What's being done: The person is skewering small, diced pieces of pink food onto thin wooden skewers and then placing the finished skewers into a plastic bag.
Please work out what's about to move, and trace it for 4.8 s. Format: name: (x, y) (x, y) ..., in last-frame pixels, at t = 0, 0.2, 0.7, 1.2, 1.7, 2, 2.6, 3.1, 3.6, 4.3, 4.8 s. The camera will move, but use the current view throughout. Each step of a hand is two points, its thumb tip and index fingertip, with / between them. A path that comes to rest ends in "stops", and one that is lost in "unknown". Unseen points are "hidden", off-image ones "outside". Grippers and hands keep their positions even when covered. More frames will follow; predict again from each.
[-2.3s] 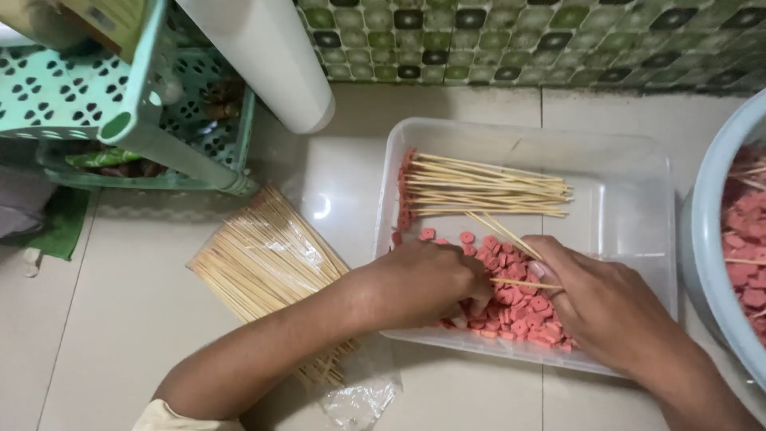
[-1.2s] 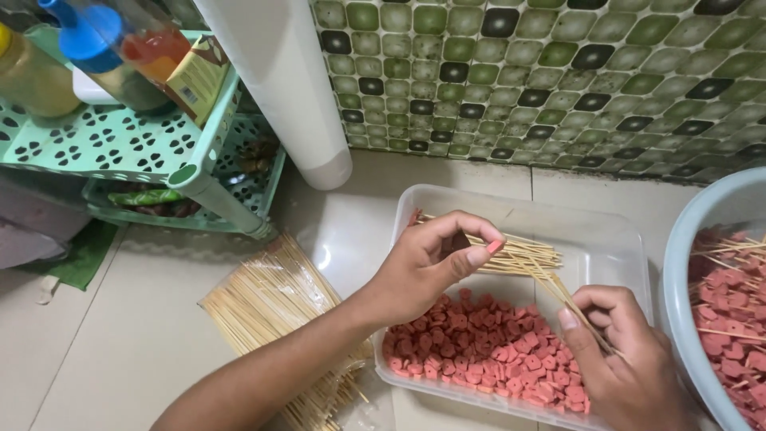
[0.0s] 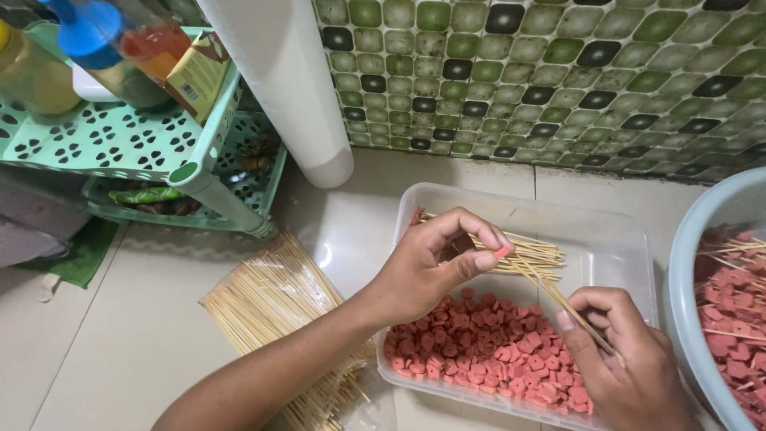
small bunch of wooden skewers: (567, 305) (567, 306) (569, 307) (569, 308) (581, 308) (583, 285) (501, 233) (481, 225) (483, 223) (483, 213) (534, 306)
pink food slice: (503, 253) (505, 256) (507, 257) (508, 260) (506, 263) (516, 251) (427, 224) hidden hidden hidden hidden
left hand: (494, 257)/(499, 247) (497, 261)/(501, 249) (495, 256)/(503, 248) (497, 258)/(507, 249) (497, 257)/(500, 260) (499, 282)/(498, 280) (526, 406)/(502, 383) (518, 387)/(495, 381) (520, 388)/(495, 378) (530, 397)/(502, 384) (514, 369)/(505, 360)
right hand: (562, 323)/(565, 311) (564, 322)/(567, 311) (564, 322)/(568, 311) (563, 322)/(567, 314) (571, 320)/(571, 306) (583, 312)/(571, 303) (509, 252)/(505, 253) (500, 243)/(476, 239) (513, 250)/(480, 228) (511, 248)/(485, 228) (555, 338)/(527, 327)

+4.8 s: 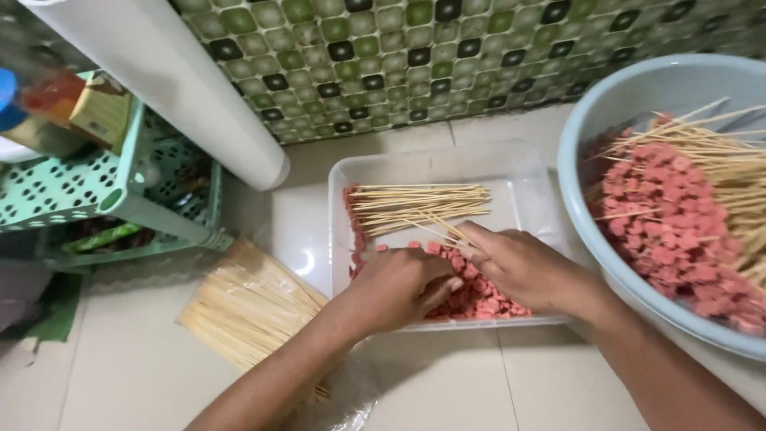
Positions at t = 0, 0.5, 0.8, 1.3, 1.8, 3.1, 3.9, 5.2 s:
small bunch of wooden skewers: (456, 233) (448, 236) (455, 241) (457, 237) (462, 236) (494, 221) stops
left hand: (449, 289)/(444, 286) (445, 285)/(451, 282) (434, 294)/(444, 294) (422, 284)/(445, 283) (422, 306)/(430, 298) (392, 187)/(401, 177) (400, 197)/(396, 185) (392, 194)/(400, 187)
right hand: (477, 255)/(455, 253) (494, 267)/(454, 241) (494, 268)/(453, 243) (499, 267)/(460, 241) (502, 265)/(467, 241) (487, 229)/(479, 215) stops

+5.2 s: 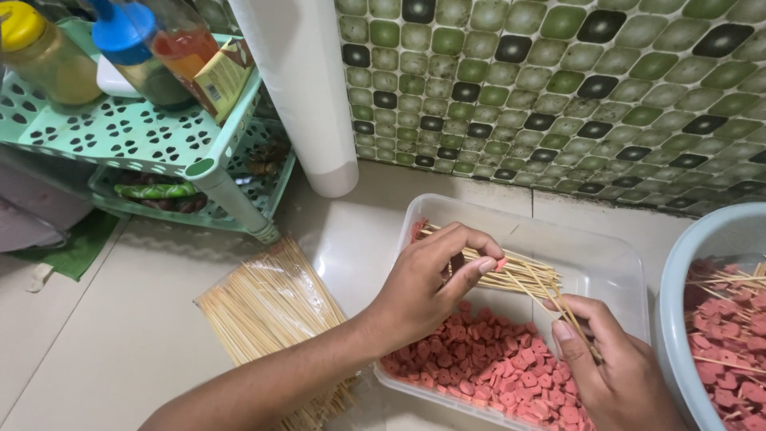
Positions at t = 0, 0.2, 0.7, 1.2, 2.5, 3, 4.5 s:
small bunch of wooden skewers: (567, 316) (564, 311) (560, 298) (484, 238) (474, 224) (512, 272) (523, 296)
left hand: (490, 262)/(498, 256) (493, 263)/(496, 261) (493, 282)/(495, 276) (512, 394)/(495, 388) (503, 385)/(474, 384) (482, 338)/(484, 330) (456, 383)/(456, 369)
right hand: (560, 328)/(551, 304) (559, 329)/(553, 305) (560, 324)/(554, 316) (507, 263)/(496, 253) (497, 234)/(477, 220) (514, 291)/(495, 273) (530, 318)/(509, 299)

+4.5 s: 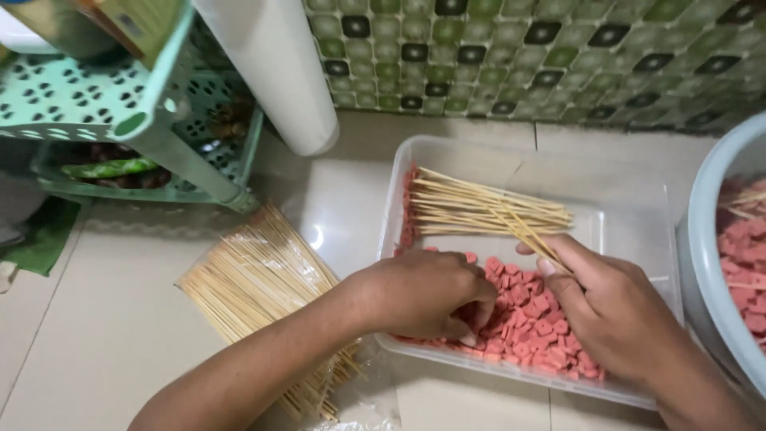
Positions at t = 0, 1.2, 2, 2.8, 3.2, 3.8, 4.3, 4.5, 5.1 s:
small bunch of wooden skewers: (536, 243) (575, 243) (568, 241) (567, 245) (567, 240) (572, 227) (579, 223) (577, 217) (536, 233)
pink food slice: hidden (495, 181) (506, 194) (503, 205) (503, 202) (500, 202) (500, 191) (489, 197) (462, 213)
left hand: (469, 345)/(468, 329) (484, 184)/(507, 171) (501, 202)/(516, 180) (492, 197)/(503, 194) (490, 192)/(499, 187) (490, 191)/(496, 195) (476, 176)/(486, 176) (493, 199)/(495, 192) (522, 354)/(498, 350)
right hand: (546, 266)/(520, 248) (564, 259)/(563, 244) (561, 261)/(559, 249) (558, 262)/(555, 252) (564, 256)/(557, 247) (568, 252)/(553, 243) (576, 246)/(555, 240) (574, 240)/(555, 236) (539, 250)/(545, 259)

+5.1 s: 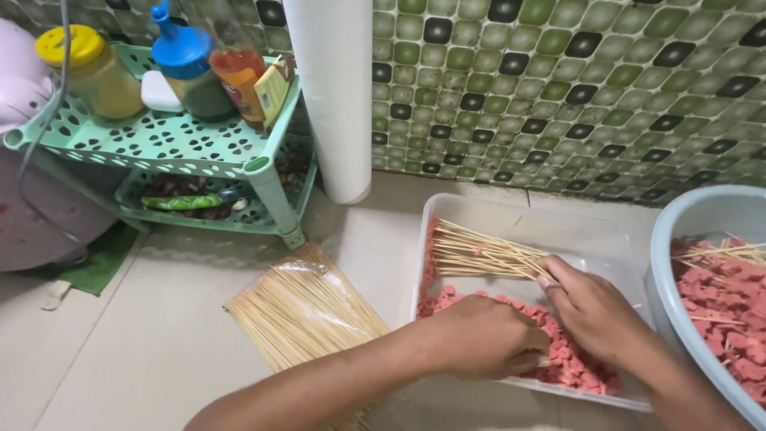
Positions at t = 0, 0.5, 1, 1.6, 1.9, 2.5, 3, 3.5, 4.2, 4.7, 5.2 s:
small bunch of wooden skewers: (539, 268) (493, 217) (491, 224) (490, 228) (503, 221) (525, 289) (524, 291) (527, 283) (557, 255) (560, 272) (562, 267)
pink food slice: (479, 251) (435, 210) hidden hidden hidden hidden hidden hidden hidden hidden hidden
pink food slice: hidden hidden hidden hidden hidden hidden hidden hidden (521, 238) (509, 223) (508, 222)
left hand: (538, 358)/(517, 359) (532, 352)/(507, 355) (538, 353)/(515, 354) (538, 357)/(509, 358) (534, 353)/(515, 354) (491, 330)/(515, 332) (505, 359)/(513, 323) (490, 343)/(489, 332) (517, 241)/(525, 239) (503, 225)/(515, 219) (502, 224)/(516, 220)
right hand: (542, 281)/(547, 290) (510, 229)/(486, 219) (516, 239)/(485, 221) (508, 242)/(486, 226) (521, 240)/(499, 216) (552, 311)/(520, 282) (551, 313)/(518, 278) (542, 302)/(524, 276) (565, 276)/(549, 260) (560, 283)/(557, 267) (564, 281)/(560, 272)

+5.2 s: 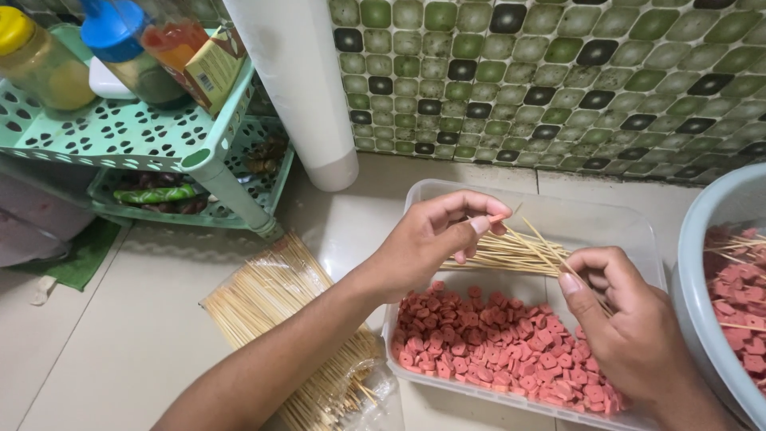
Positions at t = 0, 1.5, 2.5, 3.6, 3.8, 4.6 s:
small bunch of wooden skewers: (566, 267) (562, 270) (565, 259) (570, 258) (569, 254) (512, 227)
pink food slice: (496, 218) (500, 232) (495, 222) (499, 218) (498, 217) (435, 221)
left hand: (487, 221)/(506, 214) (494, 227)/(497, 231) (488, 215)/(494, 220) (491, 219)/(491, 218) (549, 341)/(520, 322) (512, 353)/(495, 346)
right hand: (568, 284)/(564, 272) (564, 287)/(561, 275) (572, 276)/(561, 265) (574, 274)/(567, 264) (572, 270)/(566, 264) (514, 237)/(512, 229)

